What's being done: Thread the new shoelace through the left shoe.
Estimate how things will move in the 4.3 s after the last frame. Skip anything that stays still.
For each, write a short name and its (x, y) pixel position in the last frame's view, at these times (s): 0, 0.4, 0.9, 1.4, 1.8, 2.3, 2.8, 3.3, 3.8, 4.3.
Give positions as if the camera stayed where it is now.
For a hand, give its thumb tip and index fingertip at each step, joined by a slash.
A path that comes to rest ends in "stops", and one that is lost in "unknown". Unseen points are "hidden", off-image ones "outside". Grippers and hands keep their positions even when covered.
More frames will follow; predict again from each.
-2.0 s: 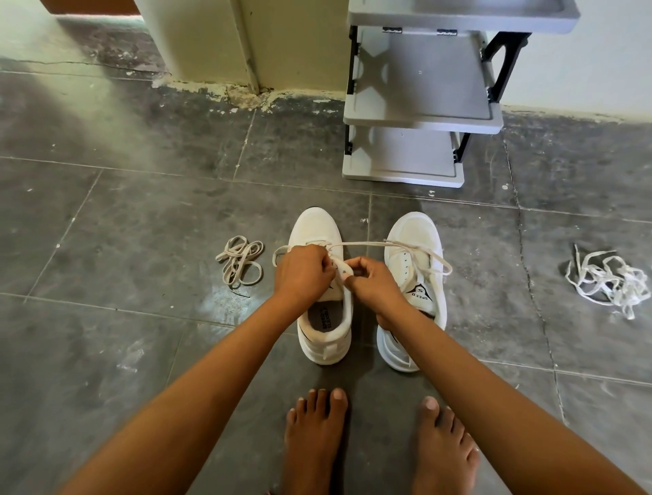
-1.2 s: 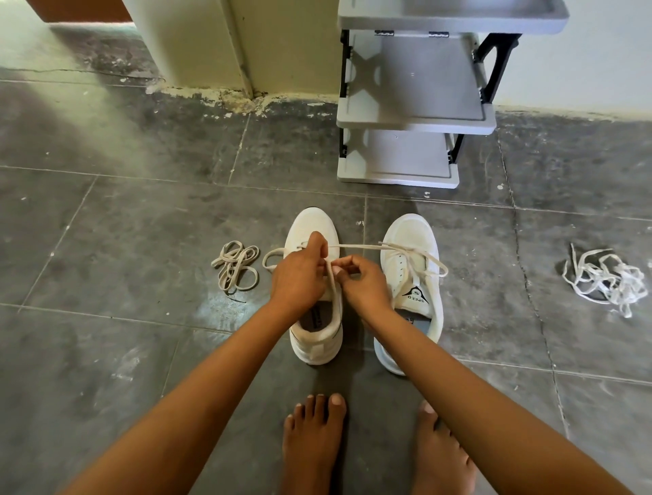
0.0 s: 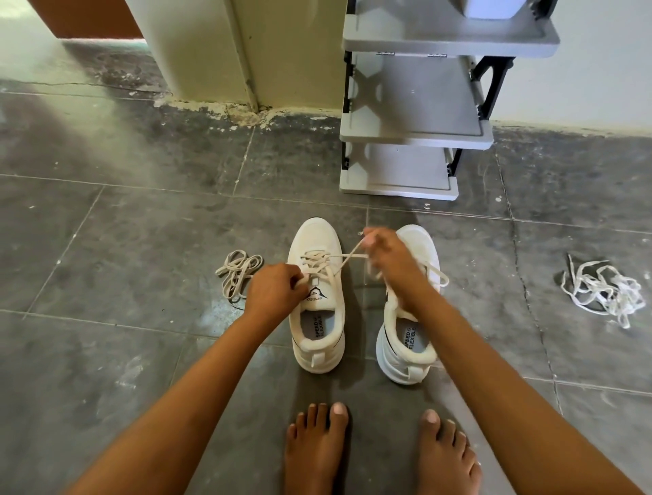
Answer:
beige shoelace: (334, 263) (338, 267) (333, 268) (322, 265) (319, 263) (317, 263) (326, 269) (334, 270) (334, 273) (328, 279)
right hand: (366, 242)/(357, 245) (351, 241)/(355, 249) (352, 281)/(352, 290) (322, 276)/(327, 270) (320, 275)/(317, 275) (323, 261)/(325, 264) (331, 259)/(332, 250) (339, 256)/(338, 263) (340, 262)/(340, 265) (324, 263)/(336, 270)

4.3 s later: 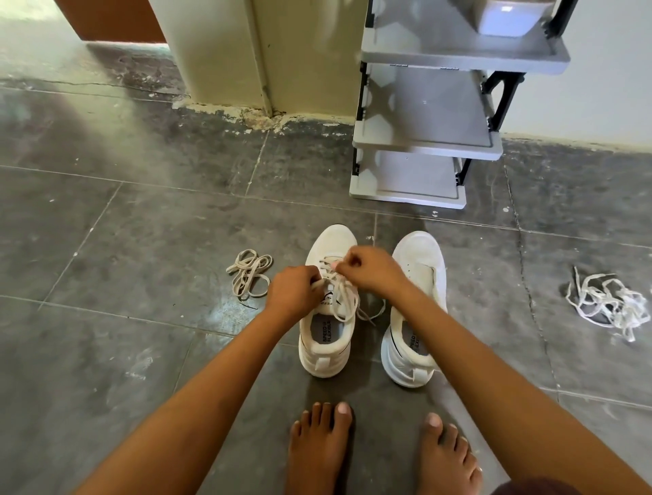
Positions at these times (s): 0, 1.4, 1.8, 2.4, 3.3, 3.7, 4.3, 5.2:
beige shoelace: (337, 280) (339, 265) (335, 276) (329, 269) (328, 268) (329, 266) (331, 272) (308, 270)
left hand: (324, 278)/(313, 285) (325, 255)/(325, 254) (332, 271)/(329, 259) (305, 286)/(313, 287) (309, 284)/(314, 283) (303, 290)/(318, 284) (297, 265)/(302, 267) (318, 363)/(323, 356)
right hand: (334, 265)/(345, 272) (373, 254)/(358, 231) (329, 273)/(325, 269) (327, 279)/(328, 282) (326, 278)/(328, 285) (326, 279)/(325, 285) (328, 289)/(344, 251) (325, 292)/(338, 260)

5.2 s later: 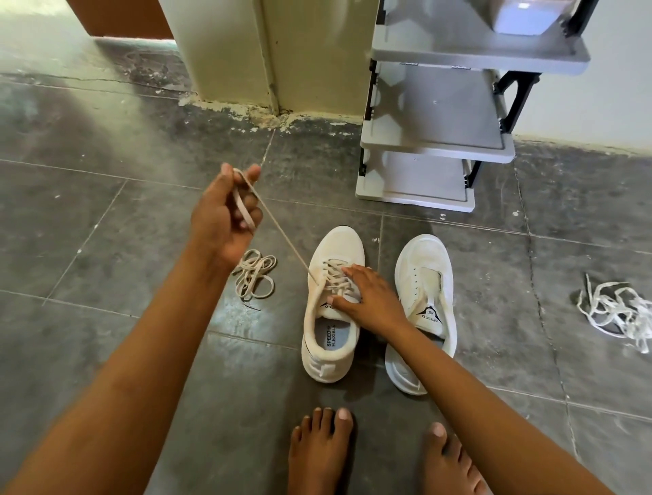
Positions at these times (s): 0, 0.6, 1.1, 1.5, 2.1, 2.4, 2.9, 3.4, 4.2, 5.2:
beige shoelace: (312, 272) (328, 272) (332, 275) (340, 276) (338, 272) (326, 272) (331, 274) (337, 274) (337, 270) (350, 284)
left hand: (320, 367)/(325, 360) (317, 271)/(316, 280) (293, 258)/(313, 259) (326, 287)/(341, 267) (324, 275)/(324, 242) (323, 370)/(326, 368) (344, 347)/(342, 343) (326, 283)/(332, 280) (342, 286)/(339, 292) (318, 313)/(310, 287)
right hand: (328, 295)/(342, 263) (330, 293)/(344, 265) (335, 306)/(354, 282) (351, 296)/(352, 297) (337, 294)/(346, 277) (322, 281)/(324, 269) (335, 266)/(335, 268) (348, 295)/(350, 293) (359, 295)/(350, 291) (401, 225)/(399, 232)

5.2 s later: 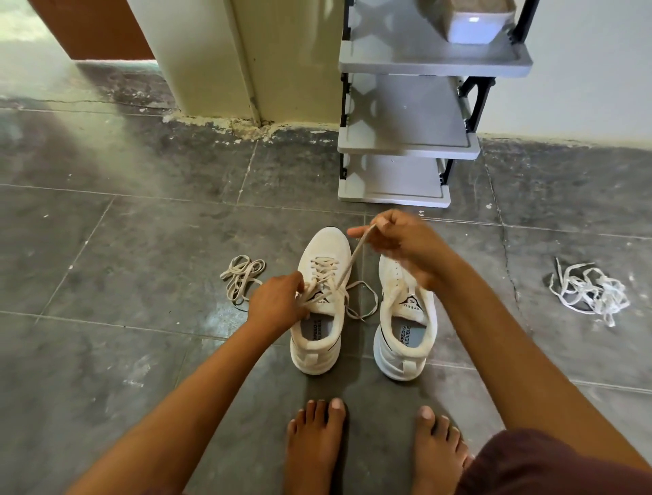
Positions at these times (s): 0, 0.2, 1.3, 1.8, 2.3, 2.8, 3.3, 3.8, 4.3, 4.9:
beige shoelace: (332, 278) (327, 281) (326, 277) (328, 278) (327, 278) (337, 267) (336, 263) (325, 269) stops
left hand: (306, 311)/(298, 287) (307, 318)/(288, 294) (312, 310)/(295, 302) (313, 312)/(294, 302) (314, 294)/(308, 288) (315, 259)/(330, 252) (299, 262)/(315, 266) (320, 274)/(312, 261) (317, 286)/(312, 270) (300, 291)/(304, 290)
right hand: (376, 220)/(373, 226) (351, 263)/(348, 272) (341, 283)/(348, 283) (356, 277)/(364, 294) (348, 285)/(348, 289) (349, 210)/(333, 200) (392, 217)/(389, 217) (324, 265)/(315, 244) (329, 277)/(328, 273) (324, 282)/(327, 287)

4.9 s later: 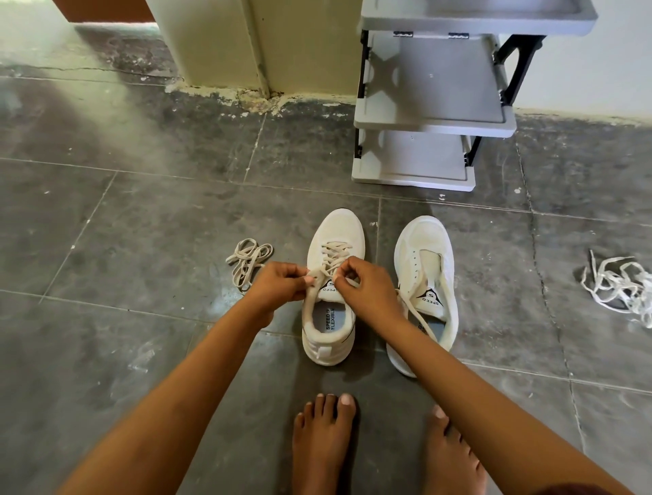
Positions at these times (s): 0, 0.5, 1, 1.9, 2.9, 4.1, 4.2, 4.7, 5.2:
left hand: (310, 280)/(314, 279) (309, 278)/(314, 276) (311, 274)/(319, 274) (316, 235)/(315, 247) (334, 268)/(331, 267) (342, 282)/(339, 285) (340, 284)/(343, 281) (323, 282)/(317, 275) (337, 309)/(308, 299)
right hand: (336, 272)/(339, 277) (323, 272)/(326, 275) (324, 273)/(329, 271) (335, 301)/(351, 249) (343, 291)/(354, 290) (347, 293)/(352, 285) (350, 289)/(352, 284) (367, 283)/(370, 282) (383, 257)/(378, 263)

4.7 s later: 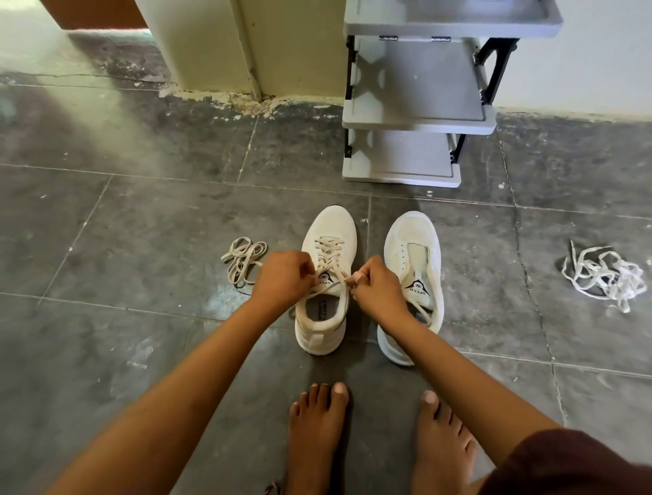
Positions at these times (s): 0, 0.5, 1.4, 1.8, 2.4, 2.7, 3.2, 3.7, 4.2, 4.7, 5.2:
beige shoelace: (330, 263) (335, 261) (329, 265) (336, 270) (329, 268) (332, 266) (351, 264) (332, 259) (324, 271) (327, 260) (327, 255)
left hand: (315, 276)/(309, 270) (328, 301)/(301, 293) (315, 311)/(308, 275) (317, 301)/(309, 275) (307, 284)/(298, 279) (318, 283)/(305, 276) (337, 249)/(353, 259) (297, 251)/(305, 258) (313, 261)/(309, 259) (308, 282)/(305, 280) (302, 285)/(305, 285)
right hand: (356, 276)/(359, 275) (370, 250)/(366, 256) (343, 279)/(349, 283) (386, 211)/(386, 233) (347, 283)/(346, 276) (350, 252)/(348, 258) (347, 226)/(335, 202) (364, 235)/(368, 221) (319, 259)/(313, 239) (321, 283)/(321, 281) (315, 272)/(317, 277)

